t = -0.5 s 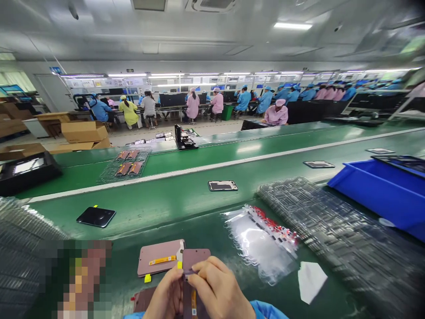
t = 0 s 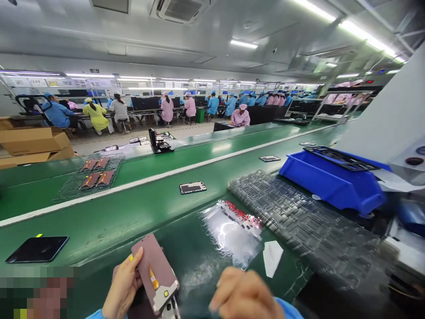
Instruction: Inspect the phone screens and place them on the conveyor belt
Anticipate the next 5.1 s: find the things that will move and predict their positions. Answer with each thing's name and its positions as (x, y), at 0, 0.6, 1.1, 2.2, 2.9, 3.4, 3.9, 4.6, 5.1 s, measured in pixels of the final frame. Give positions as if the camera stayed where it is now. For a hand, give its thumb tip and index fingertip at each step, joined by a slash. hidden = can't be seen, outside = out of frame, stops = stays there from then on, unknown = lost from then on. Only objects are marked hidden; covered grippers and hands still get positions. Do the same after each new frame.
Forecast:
phone screen with mauve backing: (155, 273) (155, 269) (199, 245) (202, 241) (178, 284) (171, 290) (178, 292) (172, 293) (169, 296)
blue phone frame: (193, 188) (193, 188) (193, 188) (136, 256) hidden hidden outside (91, 311) (102, 300)
clear protective film with red tab: (199, 306) (228, 221) hidden hidden hidden hidden hidden hidden hidden
left hand: (149, 252)/(148, 254) (144, 243)/(148, 245) (182, 212)/(189, 224) (131, 255)/(131, 230) outside/(151, 265) outside/(151, 260) outside/(153, 261) (158, 318)/(155, 260) outside/(155, 261)
right hand: (230, 316)/(216, 317) (228, 207)/(231, 205) (203, 222)/(182, 238) (208, 232)/(197, 219) outside/(171, 268) outside/(165, 273) (178, 317)/(170, 268) outside/(168, 273) outside/(164, 280)

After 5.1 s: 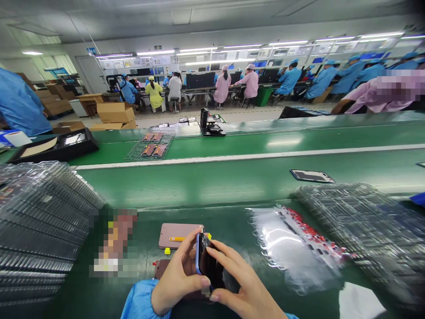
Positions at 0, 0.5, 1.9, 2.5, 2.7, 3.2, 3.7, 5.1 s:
phone screen with mauve backing: (212, 266) (215, 264) (225, 276) (223, 261) (213, 261) (223, 238) (217, 226) (160, 195)
blue phone frame: (200, 259) (201, 258) (206, 271) (219, 262) (211, 263) (223, 239) (218, 228) (161, 195)
phone screen with mauve backing: (163, 269) (163, 269) (163, 269) (163, 269) (163, 269) (163, 269) (163, 269) (179, 284)
left hand: (206, 284)/(201, 231) (207, 284)/(202, 232) (205, 313)/(202, 241) (189, 233)/(200, 232) (182, 221)/(192, 221) (208, 262)/(206, 277) (206, 257)/(196, 275) (157, 184)/(154, 180)
right hand: (212, 297)/(208, 250) (209, 299)/(205, 251) (211, 314)/(206, 264) (225, 264)/(220, 231) (223, 260)/(213, 270) (232, 249)/(230, 258) (232, 259)/(220, 234) (184, 308)/(183, 279)

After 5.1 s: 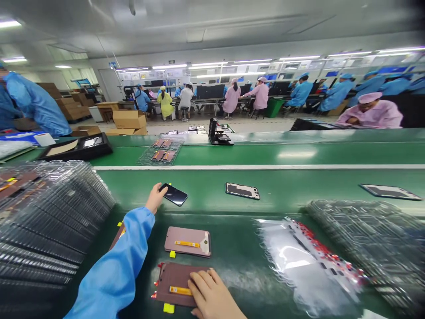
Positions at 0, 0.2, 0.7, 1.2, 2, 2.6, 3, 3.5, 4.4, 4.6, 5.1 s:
phone screen with mauve backing: (173, 194) (156, 189) (156, 189) (156, 189) (156, 189) (156, 189) (156, 189) (156, 189) (156, 189) (156, 189) hidden
blue phone frame: (173, 195) (156, 189) (156, 189) (156, 189) (156, 189) (156, 189) (156, 189) (156, 189) hidden hidden hidden
phone screen with mauve backing: (184, 285) (185, 284) (193, 271) (204, 253) (231, 281) (234, 276) (215, 252) (210, 233) (250, 235) (252, 237) (271, 251)
blue phone frame: (242, 191) (242, 191) (242, 191) (242, 191) (242, 191) (242, 191) (242, 191) (242, 191) (176, 189) (172, 188) (197, 227)
clear protective film with red tab: hidden hidden hidden hidden hidden (215, 271) (255, 256) (296, 241) hidden hidden hidden
left hand: (167, 186)/(164, 183) (167, 199)/(166, 196) (164, 224)/(162, 219) (198, 247)/(204, 243) (220, 270)/(226, 276) (216, 256)/(221, 273) (205, 223)/(202, 231) (196, 213)/(195, 214) (173, 188)/(170, 178) (168, 193)/(164, 184) (175, 228)/(175, 203)

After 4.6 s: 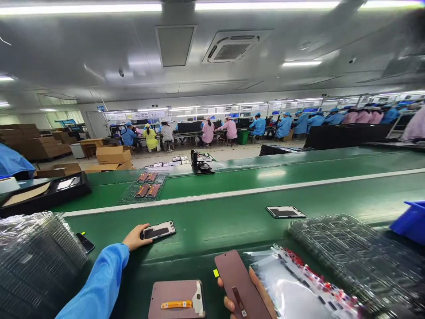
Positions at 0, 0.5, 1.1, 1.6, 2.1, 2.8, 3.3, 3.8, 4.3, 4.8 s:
phone screen with mauve backing: (240, 285) (249, 308) outside outside outside outside outside outside outside (195, 318)
blue phone frame: (158, 231) (183, 282) outside outside outside outside outside outside outside (194, 317)
left hand: (154, 237)/(151, 225) (160, 289)/(161, 251) outside/(192, 286) outside/(195, 286) outside/(201, 291) outside/(200, 292) outside/(202, 291) outside/(200, 294) outside/(199, 295) (175, 277)/(185, 274)
right hand: (251, 270)/(221, 286) (263, 318)/(240, 269) outside/(221, 305) outside/(219, 311) outside/(210, 318) outside outside outside outside outside

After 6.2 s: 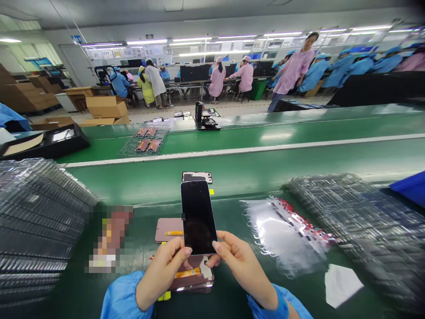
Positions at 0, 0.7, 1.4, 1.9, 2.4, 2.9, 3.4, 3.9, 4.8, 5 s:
phone screen with mauve backing: (199, 217) (137, 183) (87, 187) (87, 187) (87, 187) (87, 187) (87, 187) (87, 187) (87, 187) hidden
blue phone frame: (199, 219) (140, 185) (123, 183) (123, 183) (123, 183) (123, 183) (123, 183) (123, 183) hidden hidden
phone screen with mauve backing: (171, 229) (175, 231) (234, 221) (245, 236) (215, 252) (205, 257) (198, 257) (196, 257) (197, 261) (196, 261)
blue phone frame: (197, 176) (197, 176) (171, 172) (191, 245) (195, 265) (188, 256) (183, 252) (181, 253) (182, 256) (180, 257)
left hand: (193, 246)/(185, 262) (139, 173)/(134, 170) (164, 178)/(158, 167) (161, 229)/(168, 203) (174, 261)/(184, 218) (187, 276)/(190, 223) (190, 278)/(190, 224) (191, 273)/(191, 224) (192, 288)/(190, 228) (189, 287)/(190, 227)
right hand: (212, 239)/(204, 237) (180, 243)/(173, 233) (236, 215)/(222, 205) (249, 246)/(233, 212) (217, 277)/(208, 238) (208, 282)/(201, 242) (204, 283)/(198, 245) (203, 286)/(196, 247) (203, 290)/(198, 251) (202, 292)/(197, 249)

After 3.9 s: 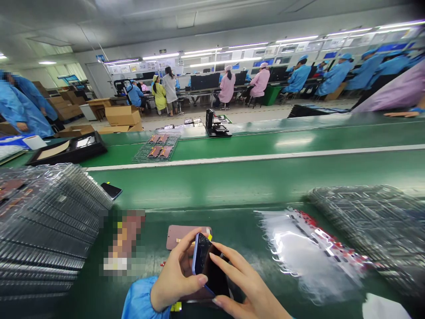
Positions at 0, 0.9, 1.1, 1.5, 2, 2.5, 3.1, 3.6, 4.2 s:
phone screen with mauve backing: (211, 266) (212, 270) (211, 270) (216, 264) (212, 236) (220, 224) (220, 225) (220, 224) (200, 216)
blue phone frame: (195, 260) (197, 263) (195, 264) (217, 266) (213, 238) (221, 226) (220, 227) (220, 225) (198, 220)
left hand: (206, 282)/(204, 231) (208, 298)/(204, 235) (204, 297)/(204, 234) (190, 233)/(202, 224) (190, 224)/(211, 231) (215, 263)/(211, 275) (213, 261)/(209, 276) (213, 259)/(210, 275) (191, 197)/(192, 197)
right hand: (217, 298)/(210, 256) (218, 302)/(212, 260) (217, 305)/(211, 258) (222, 283)/(219, 237) (234, 260)/(220, 257) (240, 257)/(226, 244) (243, 253)/(224, 245) (247, 258)/(227, 246) (224, 243)/(214, 238)

